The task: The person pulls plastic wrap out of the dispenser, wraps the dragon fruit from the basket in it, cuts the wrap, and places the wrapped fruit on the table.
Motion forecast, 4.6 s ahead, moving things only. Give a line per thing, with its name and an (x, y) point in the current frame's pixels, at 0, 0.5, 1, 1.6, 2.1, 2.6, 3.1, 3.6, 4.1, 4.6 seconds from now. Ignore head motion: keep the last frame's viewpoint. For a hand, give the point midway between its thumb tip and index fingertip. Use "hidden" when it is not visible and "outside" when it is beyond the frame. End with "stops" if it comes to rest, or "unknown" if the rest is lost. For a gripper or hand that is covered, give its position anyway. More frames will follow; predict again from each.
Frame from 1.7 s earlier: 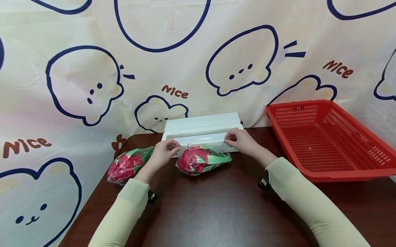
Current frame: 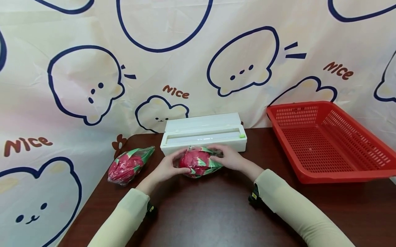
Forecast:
pink and green dragon fruit: (199, 162) (202, 165) (202, 166) (202, 166) (201, 165) (202, 168) stops
clear plastic wrap sheet: (199, 158) (202, 163) (203, 165) (201, 165) (201, 165) (202, 167) (203, 169) stops
left hand: (185, 159) (181, 161) (175, 169) (175, 165) (185, 164) (185, 166) (182, 165) (184, 168) (184, 166) (178, 172)
right hand: (204, 153) (214, 151) (223, 161) (219, 161) (212, 163) (213, 168) (215, 169) (213, 169) (213, 162) (211, 169)

